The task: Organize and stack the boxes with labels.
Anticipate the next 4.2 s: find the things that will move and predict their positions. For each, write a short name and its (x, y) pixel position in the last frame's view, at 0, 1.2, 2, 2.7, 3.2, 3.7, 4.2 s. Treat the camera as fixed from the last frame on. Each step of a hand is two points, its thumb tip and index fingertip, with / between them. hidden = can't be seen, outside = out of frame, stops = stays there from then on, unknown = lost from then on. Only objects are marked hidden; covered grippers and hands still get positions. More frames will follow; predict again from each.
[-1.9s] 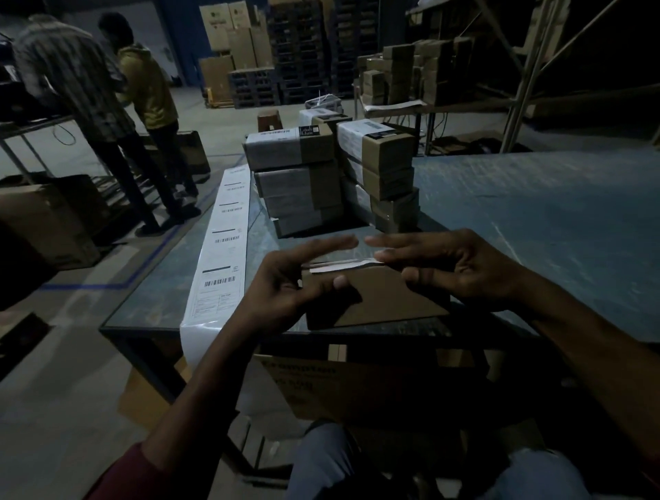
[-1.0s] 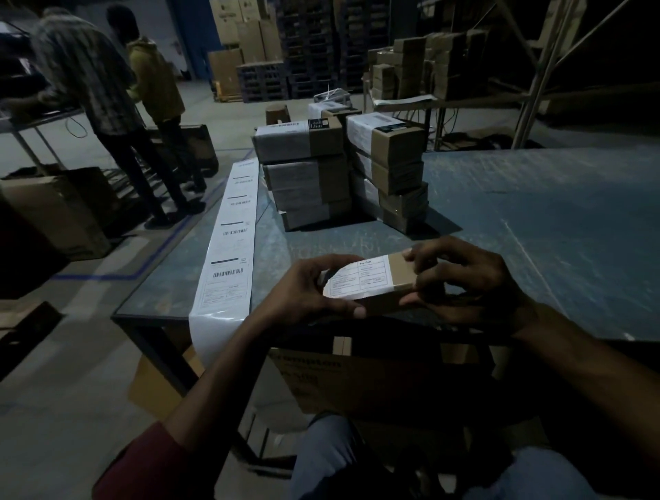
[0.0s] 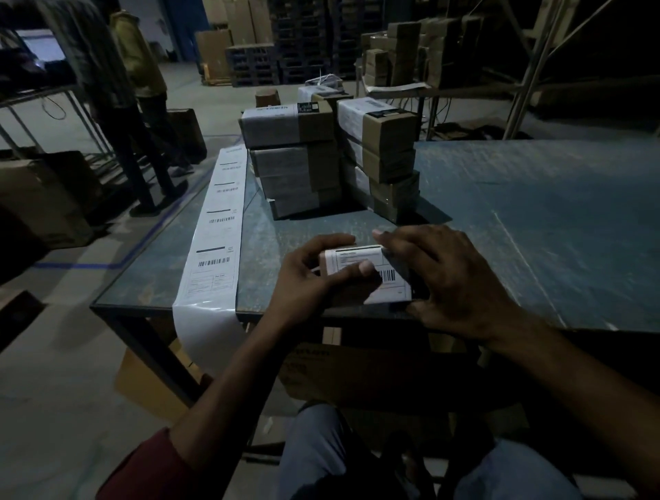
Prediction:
small cardboard box: (371, 275) (344, 261) (308, 215) (316, 212) stops
small cardboard box: hidden hidden hidden outside outside outside (516, 245)
left hand: (364, 270)/(351, 244) (305, 207)/(319, 229) (285, 236)/(280, 221) (600, 243)/(609, 242) outside outside (450, 260)/(441, 216)
right hand: (392, 308)/(383, 229) (376, 291)/(361, 232) (335, 209)/(331, 196) outside outside outside (524, 270)/(543, 229)

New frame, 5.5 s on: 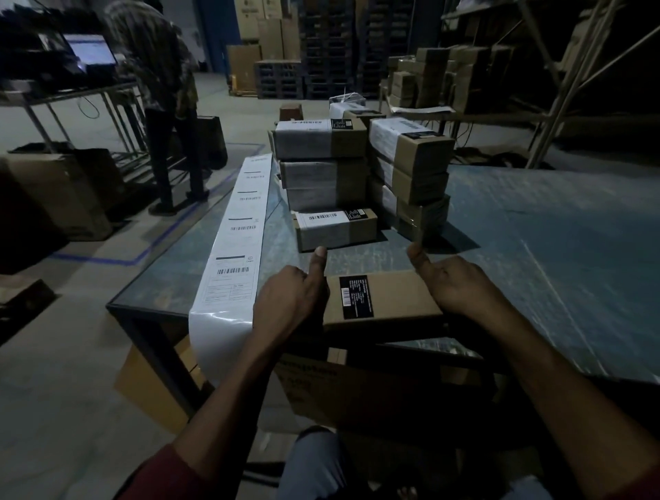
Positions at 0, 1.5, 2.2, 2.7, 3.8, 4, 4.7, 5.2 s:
long white label strip: (233, 258) (226, 286) (209, 348) (208, 346) (243, 324) (236, 326) (221, 323) (230, 320)
white barcode shipping label: (228, 282) (228, 282) (223, 361) (219, 352) (255, 301) (251, 297) (249, 293) (256, 285)
left hand: (323, 245)/(308, 306) (227, 299)/(184, 301) (182, 322)/(162, 297) (201, 331)/(190, 297) (237, 251)/(239, 260) (244, 257)/(243, 253) (234, 247)/(236, 254) (225, 258)/(239, 252)
right hand: (410, 244)/(437, 293) (232, 283)/(260, 270) (234, 334)/(239, 286) (220, 321)/(213, 294) (250, 262)/(251, 246) (251, 263)/(254, 246) (249, 266)/(254, 232) (262, 257)/(265, 246)

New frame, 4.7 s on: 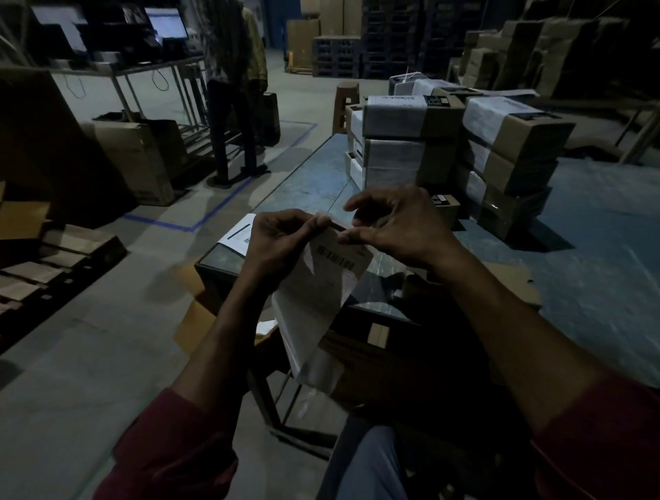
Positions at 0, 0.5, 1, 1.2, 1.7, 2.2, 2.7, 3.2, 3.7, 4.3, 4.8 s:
long white label strip: (312, 294) (321, 292) (340, 290) (341, 280) (334, 269) (358, 296) (375, 303) (358, 301) (333, 312) (250, 337) hidden
white barcode shipping label: (330, 268) (337, 262) (361, 220) (374, 185) (415, 140) (458, 251) (451, 263) (449, 279) (461, 280) (489, 289) (494, 291)
left hand: (326, 221)/(328, 228) (314, 232)/(333, 226) (323, 206)/(333, 211) (313, 203)/(317, 211) (322, 211)/(323, 207) (308, 234)/(317, 234) (363, 252)/(349, 268) (365, 286)/(366, 246) (364, 255)/(355, 240) (466, 263)/(455, 233) (477, 286)/(484, 245)
right hand: (341, 241)/(346, 208) (351, 234)/(356, 224) (385, 194)/(389, 187) (408, 165)/(417, 156) (460, 75)/(477, 76) (460, 200)/(461, 193) (448, 212)/(446, 205) (448, 230)/(444, 224) (461, 231)/(456, 226) (486, 241)/(484, 236) (484, 246)/(488, 241)

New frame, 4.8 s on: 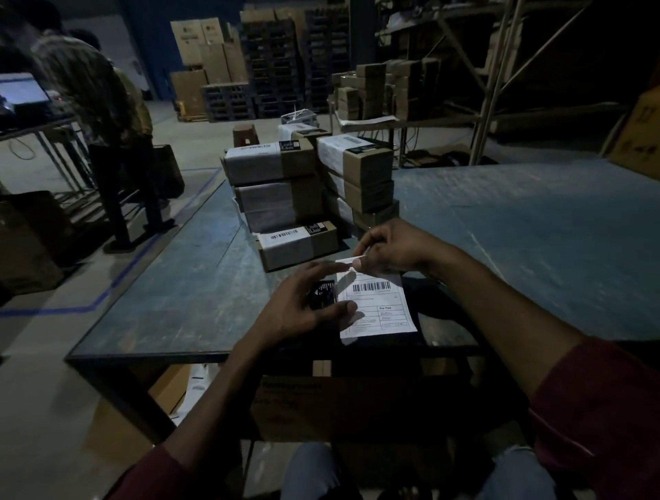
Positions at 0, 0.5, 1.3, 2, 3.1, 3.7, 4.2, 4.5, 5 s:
small cardboard box: (361, 304) (367, 300) (366, 301) (362, 294) (364, 287) (359, 289) (361, 288) (359, 287) (366, 288)
left hand: (350, 301)/(348, 264) (350, 294)/(348, 270) (350, 297)/(347, 272) (350, 301)/(331, 245) (323, 266)/(327, 238) (347, 286)/(345, 272) stops
right hand: (352, 263)/(355, 258) (353, 267)/(357, 260) (356, 271)/(356, 262) (355, 263)/(355, 254) (353, 257)/(351, 251) (358, 270)/(355, 263) (358, 273)/(347, 247) (359, 268)/(353, 243) (377, 290)/(366, 258)

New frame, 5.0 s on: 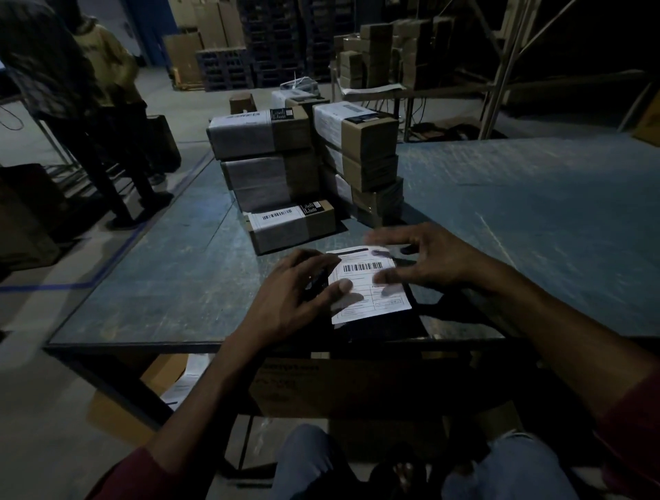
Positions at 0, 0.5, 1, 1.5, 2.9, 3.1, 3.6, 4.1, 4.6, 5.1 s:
small cardboard box: (358, 291) (357, 294) (359, 264) (358, 274) (368, 294) (367, 296) (370, 256) (402, 272) (390, 292) (401, 303)
white barcode shipping label: (367, 283) (366, 285) (373, 258) (372, 271) (385, 295) (383, 300) (392, 263) (418, 254) (410, 258) (414, 276)
left hand: (344, 277)/(338, 254) (333, 344)/(330, 232) (318, 291)/(314, 201) (350, 250)/(305, 213) (336, 244)/(341, 226) (370, 245)/(340, 231) (345, 254)/(336, 202) (373, 299)/(381, 239) (358, 286)/(374, 251) (373, 308)/(391, 244)
right hand: (375, 279)/(364, 242) (375, 254)/(380, 258) (399, 198)/(364, 218) (379, 265)/(378, 231) (378, 233)/(373, 240) (386, 247)/(375, 240) (403, 212)/(394, 226) (435, 205)/(401, 246) (440, 299)/(422, 249) (452, 318)/(431, 259)

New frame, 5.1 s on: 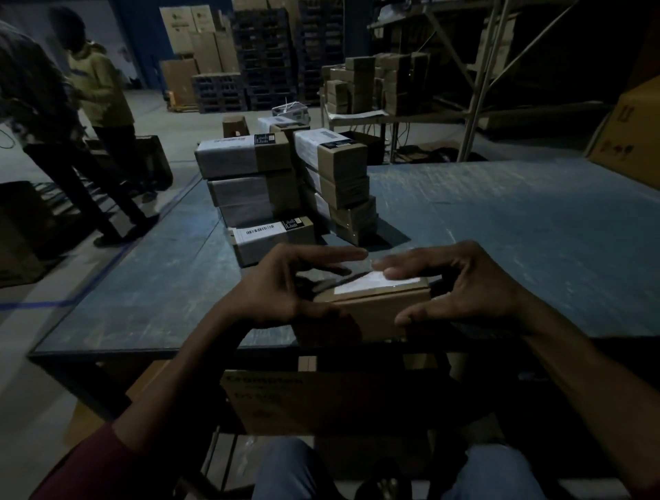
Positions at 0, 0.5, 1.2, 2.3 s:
small cardboard box: (364, 306) (364, 299) (351, 285) (268, 222)
white barcode shipping label: (375, 281) (388, 284) (364, 280) (281, 209)
left hand: (339, 311)/(356, 254) (351, 310)/(373, 273) (341, 288)/(322, 228) (270, 224)/(229, 205)
right hand: (407, 319)/(389, 267) (394, 318)/(391, 270) (388, 303)/(389, 248) (360, 268)/(361, 256)

